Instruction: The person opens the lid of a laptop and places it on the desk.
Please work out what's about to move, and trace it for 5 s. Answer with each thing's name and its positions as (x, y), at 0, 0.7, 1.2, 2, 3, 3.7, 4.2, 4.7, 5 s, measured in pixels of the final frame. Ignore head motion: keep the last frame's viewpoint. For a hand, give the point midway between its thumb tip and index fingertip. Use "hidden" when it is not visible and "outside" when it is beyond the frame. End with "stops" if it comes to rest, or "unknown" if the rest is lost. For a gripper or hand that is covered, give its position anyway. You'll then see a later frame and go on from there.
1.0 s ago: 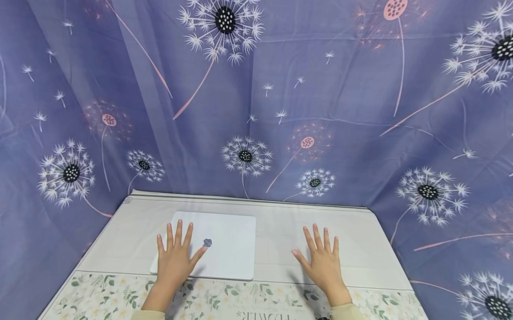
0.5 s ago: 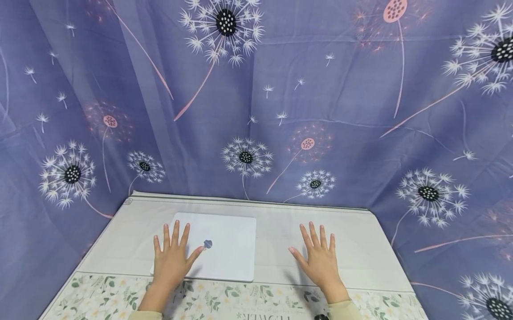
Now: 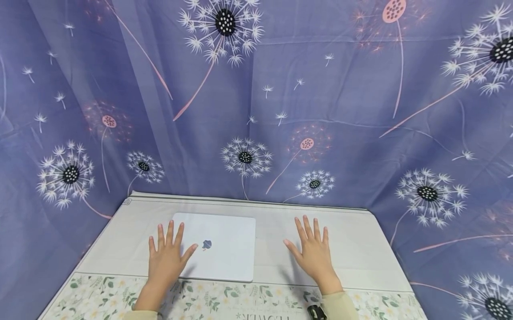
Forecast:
silver Apple laptop: (207, 245) (207, 245) (207, 245) (207, 245) (209, 246) (220, 246) (231, 246) (239, 247) (244, 248)
left hand: (191, 234) (182, 232) (173, 236) (167, 247) (170, 250) (181, 251) (191, 252) (199, 255) (203, 255)
right hand: (293, 230) (277, 229) (270, 232) (254, 252) (253, 257) (263, 255) (274, 255) (282, 255) (287, 255)

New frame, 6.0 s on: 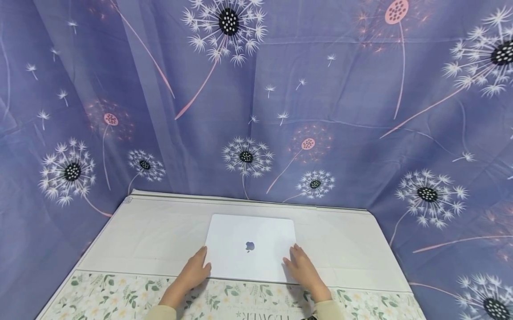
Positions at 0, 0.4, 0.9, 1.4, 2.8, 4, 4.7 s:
right hand: (289, 253) (268, 260) (258, 270) (254, 269) (252, 264) (257, 235) (258, 206)

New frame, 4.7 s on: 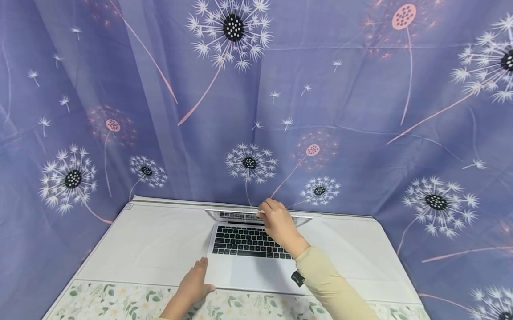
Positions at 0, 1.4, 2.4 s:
silver Apple laptop: (255, 249) (256, 236) (256, 234)
right hand: (262, 213) (265, 185) (263, 182)

